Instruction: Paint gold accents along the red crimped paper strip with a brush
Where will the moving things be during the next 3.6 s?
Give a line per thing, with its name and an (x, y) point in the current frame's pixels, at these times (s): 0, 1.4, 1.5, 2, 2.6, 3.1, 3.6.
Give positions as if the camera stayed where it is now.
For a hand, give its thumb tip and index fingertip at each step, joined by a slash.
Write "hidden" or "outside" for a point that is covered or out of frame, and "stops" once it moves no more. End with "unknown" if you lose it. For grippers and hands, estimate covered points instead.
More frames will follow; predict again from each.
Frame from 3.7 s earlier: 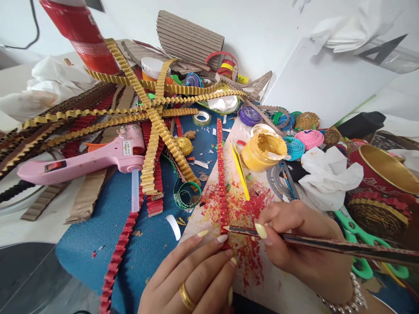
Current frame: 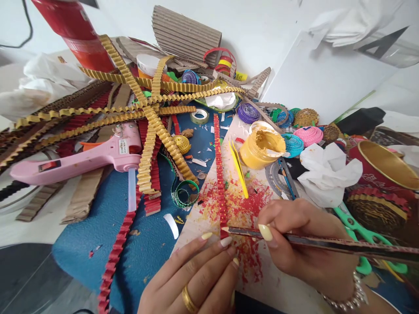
red and black pencil used as a brush: (321, 242) (320, 219) (320, 219) (319, 219) (318, 221) (325, 220) (324, 221)
right hand: (261, 228)/(280, 248) (259, 221)/(267, 219) (258, 221)/(267, 220) (257, 219)/(267, 218) (260, 220)/(268, 219) (271, 214)/(278, 208) (264, 214)/(272, 209)

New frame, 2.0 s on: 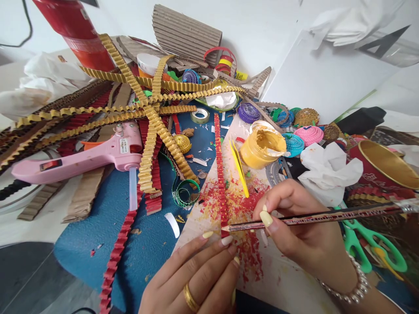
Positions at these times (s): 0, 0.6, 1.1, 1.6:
right hand: (258, 218)/(268, 217) (261, 219)/(269, 217) (271, 213)/(279, 207) (265, 212)/(273, 207)

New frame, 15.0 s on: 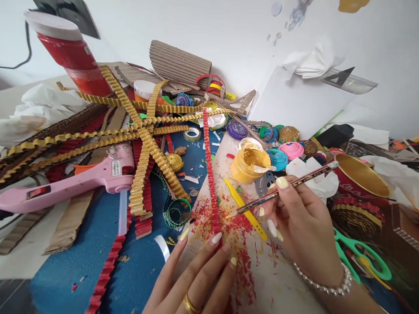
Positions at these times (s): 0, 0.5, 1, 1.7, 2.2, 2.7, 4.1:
red and black pencil used as a brush: (283, 189) (288, 195) (290, 199) (300, 223) stops
right hand: (277, 180)/(274, 193) (269, 194)/(263, 198) (261, 193)/(264, 213) (258, 215)/(256, 227) (253, 216)/(254, 231) (253, 216)/(251, 229) (256, 215)/(254, 229)

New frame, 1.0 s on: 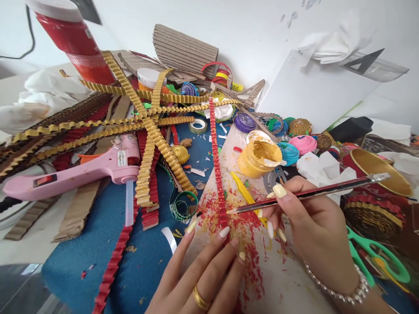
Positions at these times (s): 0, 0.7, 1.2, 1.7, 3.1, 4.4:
red and black pencil used as a brush: (306, 194) (318, 220) (317, 223) (316, 223) (317, 221) (315, 227)
left hand: (231, 290)/(242, 263) (237, 300)/(244, 264) (238, 297)/(247, 261) (241, 309)/(244, 263) (242, 311)/(243, 263) (241, 307)/(245, 261)
right hand: (273, 187)/(276, 208) (270, 210)/(267, 223) (264, 211)/(264, 226) (264, 211)/(261, 224) (267, 210)/(264, 224) (264, 215)/(260, 229)

